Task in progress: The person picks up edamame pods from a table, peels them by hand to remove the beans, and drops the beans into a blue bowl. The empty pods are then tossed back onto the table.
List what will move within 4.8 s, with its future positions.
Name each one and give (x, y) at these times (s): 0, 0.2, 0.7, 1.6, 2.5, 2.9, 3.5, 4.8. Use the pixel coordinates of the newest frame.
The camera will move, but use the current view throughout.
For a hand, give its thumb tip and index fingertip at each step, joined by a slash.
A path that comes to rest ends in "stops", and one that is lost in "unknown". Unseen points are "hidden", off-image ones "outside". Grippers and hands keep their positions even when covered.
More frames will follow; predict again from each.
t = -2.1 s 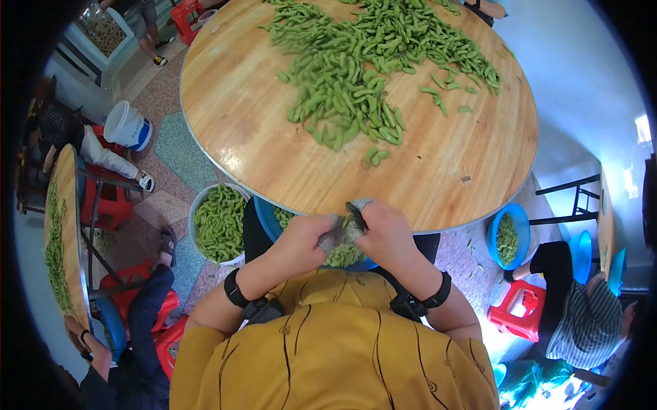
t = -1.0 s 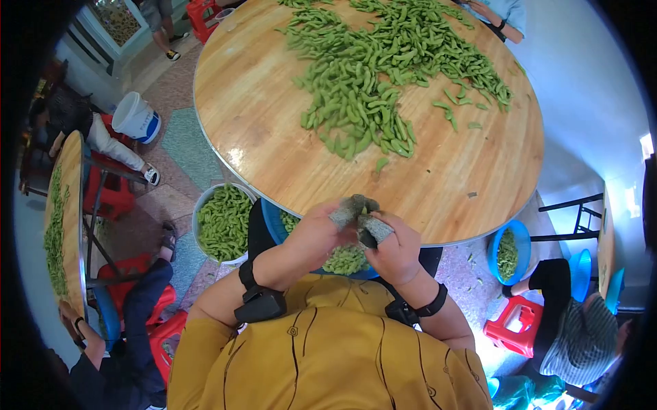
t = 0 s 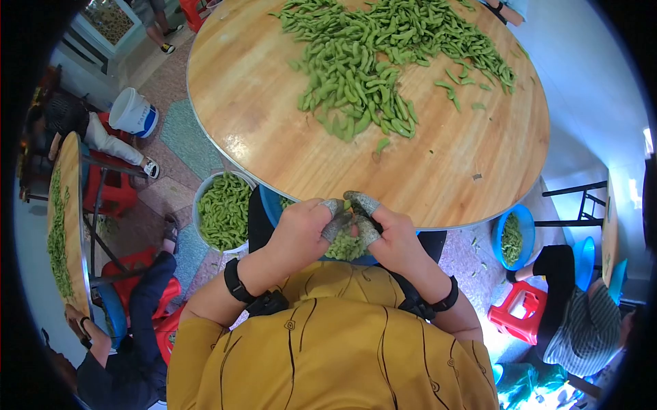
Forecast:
green edamame pod: (347, 206) (351, 210) (359, 209) (357, 208) (362, 210) (349, 215) (350, 206) (352, 205)
left hand: (339, 219)/(341, 211) (344, 219)/(345, 220) (356, 217)/(353, 224) (345, 222)/(352, 209) (350, 213)/(355, 211) (337, 216)/(346, 214) (340, 215)/(344, 193) (343, 223)/(344, 227)
right hand: (358, 227)/(353, 196) (365, 225)/(350, 206) (373, 229)/(358, 209) (365, 232)/(358, 210) (361, 216)/(366, 199) (358, 220)/(358, 216) (352, 219)/(348, 211) (354, 217)/(354, 210)

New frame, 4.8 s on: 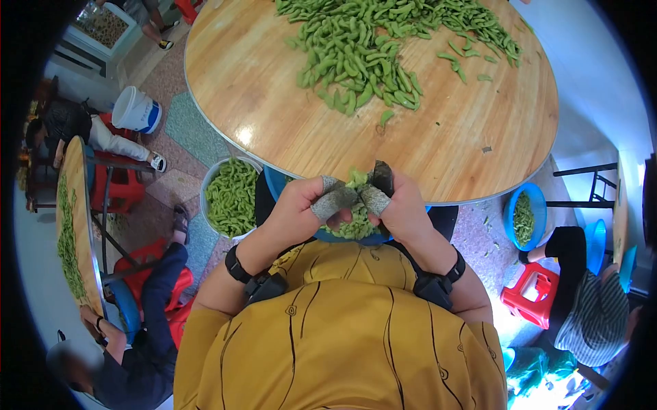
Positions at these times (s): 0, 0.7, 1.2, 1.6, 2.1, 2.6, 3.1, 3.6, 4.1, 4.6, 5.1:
green edamame pod: (356, 179) (355, 193) (352, 189) (321, 191) hidden hidden hidden hidden hidden hidden hidden
green edamame pod: (386, 118) (386, 118) (386, 118) (386, 118) (384, 113) (345, 163) (348, 171) (353, 174) (351, 172) (341, 212) hidden
left hand: (346, 197)/(349, 202) (347, 219)/(352, 210) (345, 203)/(345, 208) (319, 210)/(326, 210) (237, 182)/(231, 177) (336, 170)/(346, 172) (341, 182)/(340, 181) (350, 185)/(342, 174) (342, 174)/(348, 183) (335, 229)/(340, 231) (225, 191)/(214, 178)
right hand: (359, 192)/(359, 184) (364, 193)/(365, 201) (367, 189)/(370, 176) (364, 211)/(363, 200) (383, 122)/(395, 108) (370, 180)/(365, 157) (368, 189)/(352, 166) (367, 188)/(352, 172) (369, 196)/(359, 173) (347, 220)/(348, 208) (345, 117)/(356, 105)

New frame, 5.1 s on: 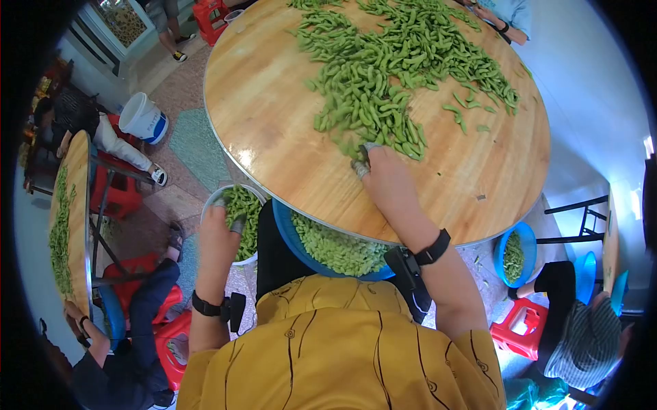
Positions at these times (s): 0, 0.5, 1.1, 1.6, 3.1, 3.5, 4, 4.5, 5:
green edamame pod: (360, 154) (374, 212) (373, 205) (372, 207) hidden hidden hidden hidden hidden
green edamame pod: hidden hidden hidden hidden (342, 171) (355, 203) (360, 215) stops
left hand: (237, 220)/(228, 206) (363, 229)/(371, 216) (363, 224)/(365, 211) (360, 227)/(359, 215) (291, 214)/(294, 194) (354, 213)/(358, 219) (355, 228)/(350, 225) (340, 228)/(341, 222) (342, 229)/(348, 218)
right hand: (358, 165)/(369, 154) (396, 211)/(389, 198) (382, 226)/(371, 209) (378, 228)/(367, 212) (355, 177)/(361, 167) (382, 220)/(373, 201) (373, 228)/(360, 212) (368, 231)/(357, 213) (379, 243)/(363, 224)

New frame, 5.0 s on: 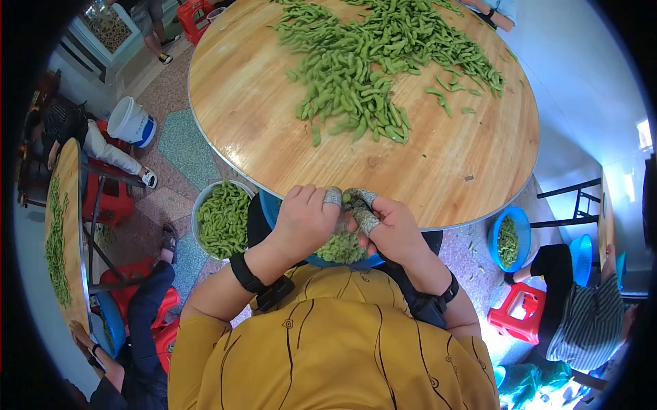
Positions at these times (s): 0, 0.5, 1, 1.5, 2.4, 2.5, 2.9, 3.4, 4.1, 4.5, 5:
green edamame pod: (347, 198) (338, 206) (212, 205) hidden hidden hidden hidden hidden hidden hidden hidden
green edamame pod: (315, 134) (315, 134) (315, 134) (321, 179) (337, 195) (337, 198) (343, 201) (351, 221) (345, 210) (336, 203) (361, 221)
left hand: (327, 214)/(332, 202) (337, 216)/(338, 229) (230, 220)/(223, 207) (304, 195)/(314, 188) (328, 203)/(328, 194) (330, 208)/(330, 195) (328, 200)/(335, 206) (344, 219)/(358, 232) (336, 208)/(343, 220) (331, 211)/(339, 209) (355, 230)/(360, 228)
right hand: (365, 226)/(347, 206) (358, 220)/(344, 209) (325, 158)/(333, 143) (324, 180)/(323, 183) (350, 208)/(337, 185) (348, 208)/(334, 193) (357, 207)/(345, 196) (362, 222)/(356, 215) (357, 221)/(356, 211) (414, 260)/(418, 252) (373, 228)/(368, 222)

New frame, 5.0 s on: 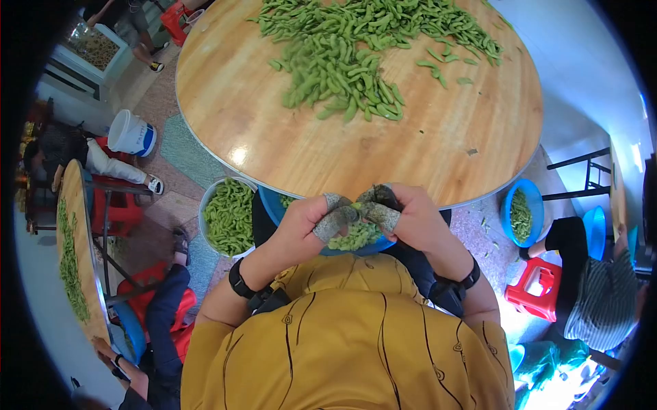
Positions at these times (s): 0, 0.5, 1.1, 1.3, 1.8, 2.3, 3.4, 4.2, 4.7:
green edamame pod: (357, 206) (356, 236) (346, 229) (343, 232) (333, 221) hidden hidden hidden hidden
green edamame pod: hidden hidden hidden hidden hidden (344, 200) (326, 205) (336, 193) (333, 196)
left hand: (349, 217)/(354, 214) (345, 242)/(358, 238) (333, 221)/(332, 234) (332, 226)/(323, 242) (329, 222)/(331, 232) (333, 209)/(347, 196) (314, 196)/(324, 205) (331, 205)/(337, 199) (324, 206)/(329, 203)
right hand: (368, 213)/(362, 208) (359, 231)/(356, 227) (351, 237)/(356, 218) (349, 247)/(359, 233) (348, 235)/(343, 210) (354, 202)/(346, 204) (343, 204)/(339, 197) (357, 219)/(344, 194) (349, 209)/(333, 199)

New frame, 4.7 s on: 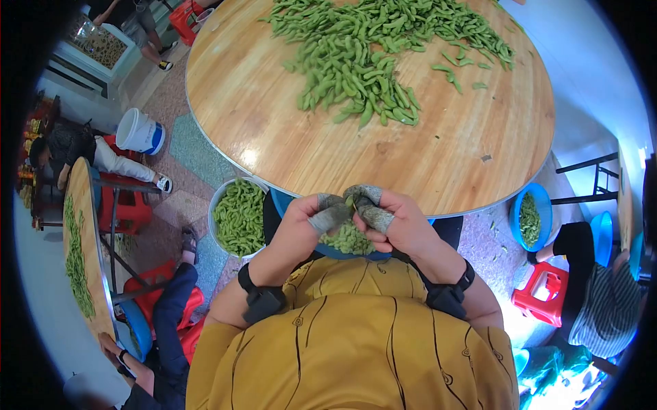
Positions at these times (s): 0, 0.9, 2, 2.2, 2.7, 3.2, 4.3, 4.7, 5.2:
green edamame pod: (350, 202) (349, 214) (261, 224) hidden hidden hidden hidden hidden hidden
left hand: (340, 212)/(346, 209) (338, 221)/(348, 227) (261, 229)/(255, 228) (242, 221)/(242, 215) (233, 222)/(233, 218) (370, 244)/(383, 234) (330, 212)/(338, 187) (337, 202)/(343, 181) (358, 205)/(364, 184)
right hand: (366, 216)/(350, 206) (363, 231)/(349, 219) (364, 245)/(359, 234) (392, 241)/(397, 234) (423, 251)/(427, 246) (408, 238)/(415, 231) unknown

